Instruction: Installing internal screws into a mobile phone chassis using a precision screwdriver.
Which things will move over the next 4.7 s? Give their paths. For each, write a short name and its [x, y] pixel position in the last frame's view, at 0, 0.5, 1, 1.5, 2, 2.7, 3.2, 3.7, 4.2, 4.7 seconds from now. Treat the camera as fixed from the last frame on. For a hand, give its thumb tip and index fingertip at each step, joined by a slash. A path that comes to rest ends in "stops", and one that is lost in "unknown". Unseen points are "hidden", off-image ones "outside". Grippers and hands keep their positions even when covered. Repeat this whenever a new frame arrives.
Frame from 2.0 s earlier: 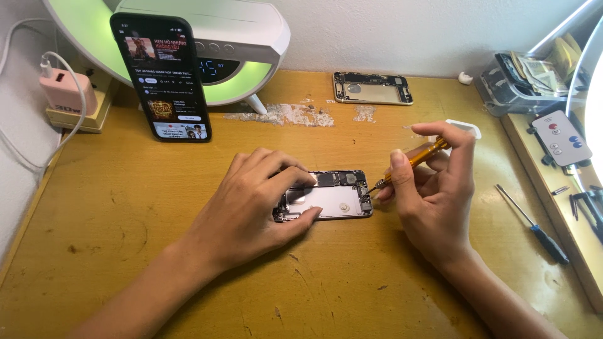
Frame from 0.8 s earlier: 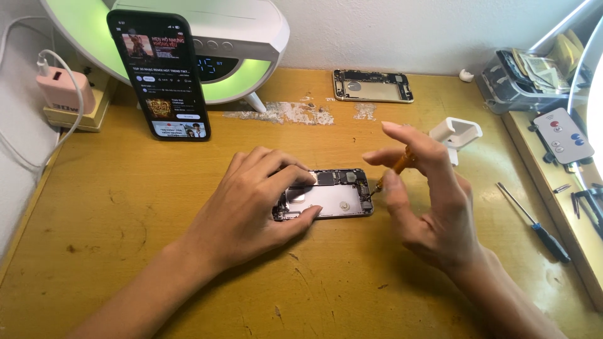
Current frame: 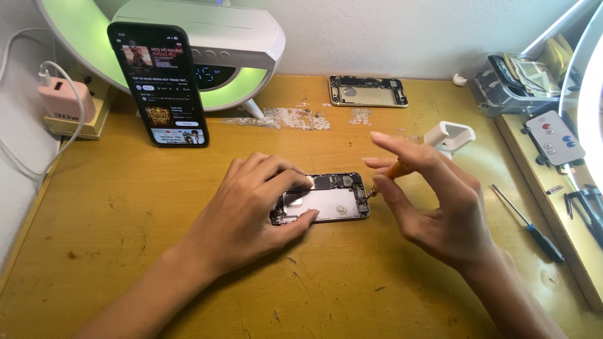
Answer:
orange precision screwdriver: [394, 172] [396, 175] [395, 174] [398, 175] [418, 137] [412, 136] [375, 174] [367, 181] [365, 182] [380, 175]
right hand: [374, 177]/[379, 140] [373, 179]/[380, 145] [383, 169]/[381, 144] [378, 177]/[380, 155] [395, 140]/[433, 95] [393, 137]/[414, 133] [356, 179]/[385, 156] [348, 187]/[377, 166] [345, 190]/[373, 168] [361, 179]/[396, 144]

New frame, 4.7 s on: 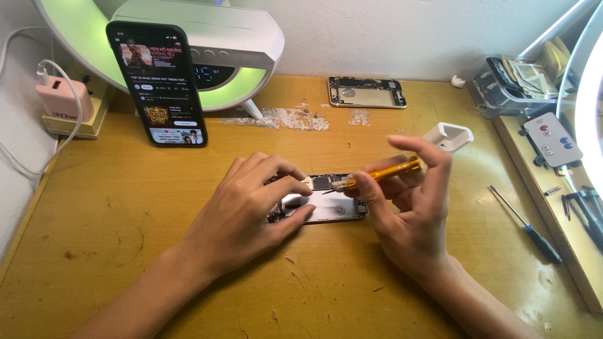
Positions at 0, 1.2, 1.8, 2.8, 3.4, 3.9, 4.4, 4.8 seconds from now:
orange precision screwdriver: [379, 175] [385, 164] [386, 163] [390, 144] [388, 168] [369, 181] stops
left hand: [312, 209]/[305, 199] [319, 227]/[308, 194] [319, 226]/[308, 193] [320, 225]/[309, 191] [314, 208]/[308, 193] stops
right hand: [360, 179]/[395, 145] [386, 162]/[387, 116] [363, 175]/[380, 122] [369, 150]/[399, 141] [364, 173]/[398, 145] [347, 189]/[382, 163] [342, 192]/[378, 168] [342, 194]/[377, 170]

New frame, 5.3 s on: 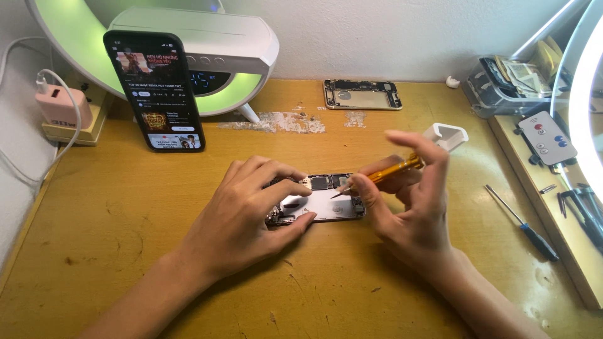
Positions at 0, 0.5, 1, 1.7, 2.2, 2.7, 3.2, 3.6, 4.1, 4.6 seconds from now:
orange precision screwdriver: [383, 174] [391, 169] [390, 171] [384, 171] [382, 173] [381, 177] [382, 170] [384, 168] [384, 146] [383, 152]
right hand: [357, 182]/[392, 139] [371, 173]/[395, 141] [370, 175]/[391, 143] [382, 173]/[376, 138] [363, 178]/[366, 152] [351, 184]/[362, 156] [383, 173]/[375, 134] [370, 183]/[376, 133] [368, 157]/[389, 150] [366, 161]/[392, 156]

